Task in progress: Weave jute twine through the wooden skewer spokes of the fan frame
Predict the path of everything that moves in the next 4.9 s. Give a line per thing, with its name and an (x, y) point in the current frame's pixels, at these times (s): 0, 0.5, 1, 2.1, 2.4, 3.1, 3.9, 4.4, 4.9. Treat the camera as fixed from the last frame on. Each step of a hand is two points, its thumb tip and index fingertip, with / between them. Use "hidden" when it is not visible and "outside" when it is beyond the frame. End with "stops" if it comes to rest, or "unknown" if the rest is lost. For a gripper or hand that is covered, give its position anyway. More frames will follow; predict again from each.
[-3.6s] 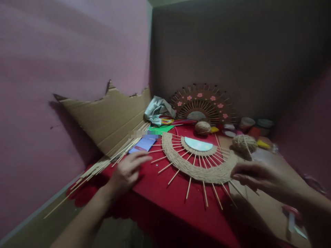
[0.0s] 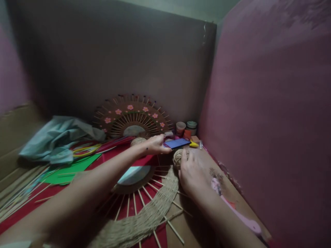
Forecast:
woven skewer fan frame: (133, 196) (133, 196) (133, 196) (133, 196) (133, 196) (136, 195) (138, 193) stops
smartphone: (177, 143) (177, 148) (178, 147) (172, 155) stops
ball of jute twine: (179, 159) (182, 159) (184, 159) (186, 158) (186, 158) (171, 154) stops
left hand: (171, 150)/(168, 142) (169, 154)/(170, 145) (170, 155)/(173, 142) (143, 156)/(145, 156) outside/(1, 187) (74, 221)/(75, 220) outside outside outside
right hand: (183, 167)/(184, 150) (184, 167)/(185, 153) (186, 167)/(189, 153) (186, 161)/(191, 147) (185, 160)/(187, 148) outside outside outside outside

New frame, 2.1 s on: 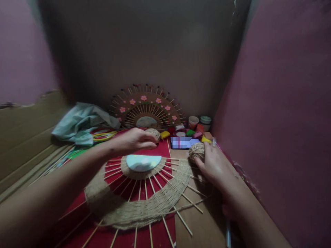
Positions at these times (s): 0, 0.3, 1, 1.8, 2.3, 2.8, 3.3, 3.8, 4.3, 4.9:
woven skewer fan frame: (141, 185) (141, 185) (144, 182) (146, 181) (147, 182) (148, 182) (146, 182) stops
ball of jute twine: (197, 154) (196, 153) (180, 150) stops
left hand: (155, 147)/(156, 146) (23, 153)/(35, 159) (92, 197)/(93, 196) (104, 233)/(98, 229) (104, 233)/(99, 228) (103, 234)/(101, 227) (101, 229)/(105, 221) outside (150, 240)/(150, 240) (150, 241)/(151, 239)
right hand: (197, 156)/(203, 143) (196, 155)/(198, 143) (114, 236)/(103, 229) (112, 243)/outside outside outside outside outside outside (179, 214)/(180, 220)

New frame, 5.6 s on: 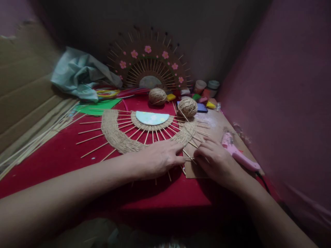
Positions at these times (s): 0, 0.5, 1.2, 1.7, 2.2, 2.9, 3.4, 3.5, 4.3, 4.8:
ball of jute twine: (187, 107) (187, 107) (187, 107) (187, 107) (187, 107) (187, 107) (187, 107) (187, 107) (188, 105) (170, 82)
left hand: (181, 161)/(181, 163) (180, 163)/(180, 162) (173, 163)/(174, 165) (181, 150)/(187, 149) (191, 152)/(188, 156) (181, 151)/(180, 154) (178, 151)/(184, 150) (179, 147)/(187, 144) (186, 147)/(186, 144) (186, 149)/(184, 147)
right hand: (197, 154)/(196, 160) (199, 165)/(198, 173) (195, 138)/(194, 142) (195, 139)/(192, 142) (204, 142)/(199, 145) (212, 153)/(206, 159) (200, 131)/(195, 132) (199, 130)/(194, 131) (182, 102)/(185, 96) (200, 57)/(200, 51)

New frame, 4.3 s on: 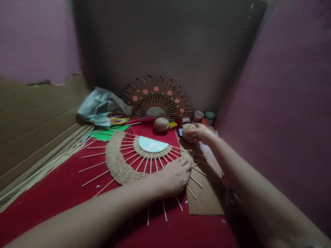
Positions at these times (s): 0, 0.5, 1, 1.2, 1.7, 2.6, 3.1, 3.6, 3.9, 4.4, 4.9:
ball of jute twine: (189, 132) (173, 113) (176, 117) stops
pink hot glue gun: (228, 183) (228, 183) (228, 183) (228, 183) (228, 183) (228, 183) (239, 177) (237, 168) (243, 172) stops
left hand: (189, 177)/(189, 172) (189, 178)/(187, 176) (187, 180)/(186, 178) (188, 179)/(187, 176) (188, 178)/(188, 175) (187, 175)/(188, 172) (186, 176)/(188, 172) (187, 175)/(190, 171) (187, 174)/(193, 169) (189, 170)/(196, 163) (190, 174)/(196, 174)
right hand: (184, 131)/(187, 126) (198, 99)/(197, 95) (193, 98)/(189, 92) (180, 122)/(175, 117) (183, 133)/(176, 128) (223, 152)/(214, 145) (242, 180)/(237, 165) (235, 171)/(226, 160) (198, 163)/(193, 161) (200, 162)/(198, 165) (212, 166)/(207, 168)

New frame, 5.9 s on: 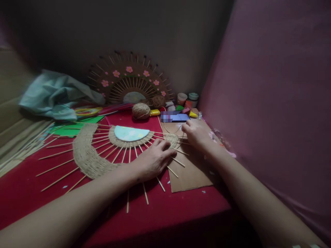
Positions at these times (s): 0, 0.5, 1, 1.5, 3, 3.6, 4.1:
woven skewer fan frame: (127, 150) (126, 150) (125, 149) (121, 145) (125, 147) stops
left hand: (174, 157)/(177, 155) (174, 158)/(175, 157) (169, 156)/(177, 153) (165, 147)/(175, 143) stops
right hand: (186, 130)/(183, 132) (184, 132)/(182, 133) (188, 139)/(190, 136) (191, 141)/(193, 138) (186, 152)/(180, 149) (195, 147)/(193, 150) (204, 150)/(194, 145)

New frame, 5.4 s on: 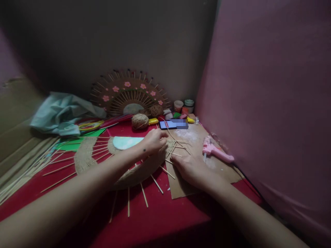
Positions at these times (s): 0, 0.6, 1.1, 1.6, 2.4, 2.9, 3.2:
left hand: (165, 141)/(169, 140) (172, 140)/(177, 140) (171, 140)/(176, 141) (171, 144)/(175, 144) (173, 148)/(172, 151) (171, 147)/(176, 147) (170, 155)/(171, 157)
right hand: (177, 162)/(174, 163) (183, 161)/(183, 166) (182, 161)/(180, 161) (182, 161)/(177, 158) (186, 158)/(181, 157) (181, 160)/(178, 163) (174, 157)/(170, 158)

